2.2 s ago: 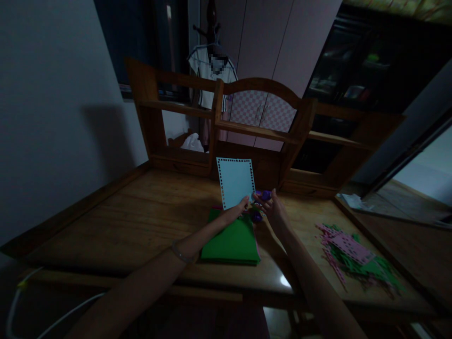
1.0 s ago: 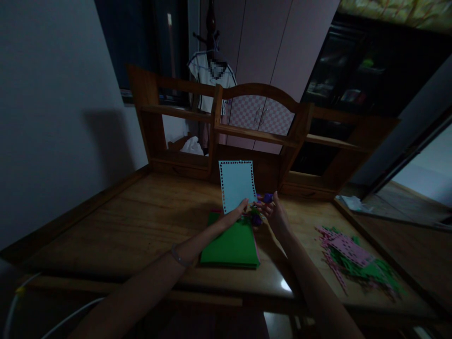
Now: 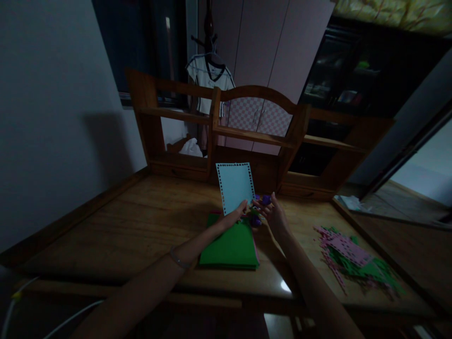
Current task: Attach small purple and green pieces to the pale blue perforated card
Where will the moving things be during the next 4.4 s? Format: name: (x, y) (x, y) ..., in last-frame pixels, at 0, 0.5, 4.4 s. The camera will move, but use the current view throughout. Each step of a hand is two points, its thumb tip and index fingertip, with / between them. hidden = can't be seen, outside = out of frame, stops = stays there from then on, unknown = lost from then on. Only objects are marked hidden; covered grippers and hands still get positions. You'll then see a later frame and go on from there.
right hand: (272, 194)/(263, 199) (273, 194)/(263, 199) (260, 204)/(257, 205)

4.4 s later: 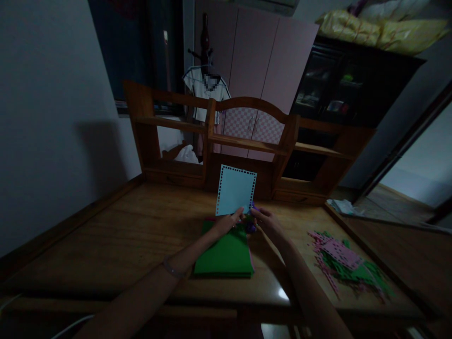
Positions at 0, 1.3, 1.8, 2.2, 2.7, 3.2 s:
right hand: (254, 210)/(251, 211) (252, 212)/(250, 220) (255, 209)/(252, 219) (254, 210)/(250, 217) (251, 213)/(249, 221) (249, 215)/(247, 215)

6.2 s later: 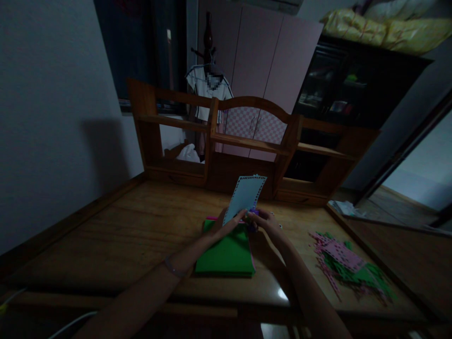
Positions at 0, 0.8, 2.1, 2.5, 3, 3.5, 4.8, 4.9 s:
pale blue perforated card: (244, 198) (242, 196) (239, 194) (239, 194) (239, 195) (230, 190) stops
small purple craft punch: (253, 214) (253, 214) (263, 211) (268, 208) (272, 205) (265, 204) (261, 215) (261, 215)
left hand: (245, 211)/(247, 214) (248, 211)/(250, 210) (245, 209)/(247, 214) (245, 209)/(243, 222) (246, 209)/(245, 224) (237, 203)/(238, 211) unknown
right hand: (252, 214)/(249, 216) (251, 214)/(248, 216) (266, 204)/(260, 215) (273, 201)/(264, 214) (268, 205)/(273, 201) (264, 209)/(266, 200) (261, 219)/(259, 206) (261, 219)/(260, 206)

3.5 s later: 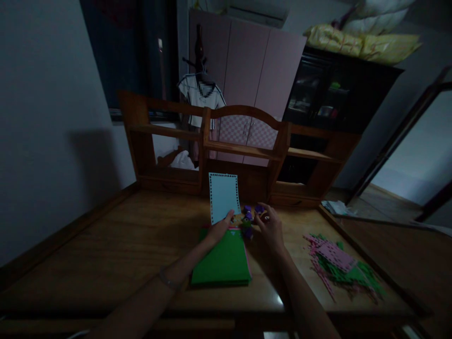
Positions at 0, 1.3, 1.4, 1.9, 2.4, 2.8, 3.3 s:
small purple craft punch: (259, 209) (255, 220) (256, 220) (256, 221) (255, 223) (256, 223) (251, 223)
right hand: (258, 214)/(260, 205) (256, 224)/(253, 211) (256, 224)/(254, 211) (256, 225)/(252, 218) (254, 226)/(252, 220) (253, 225)/(251, 219) (244, 225)/(246, 219)

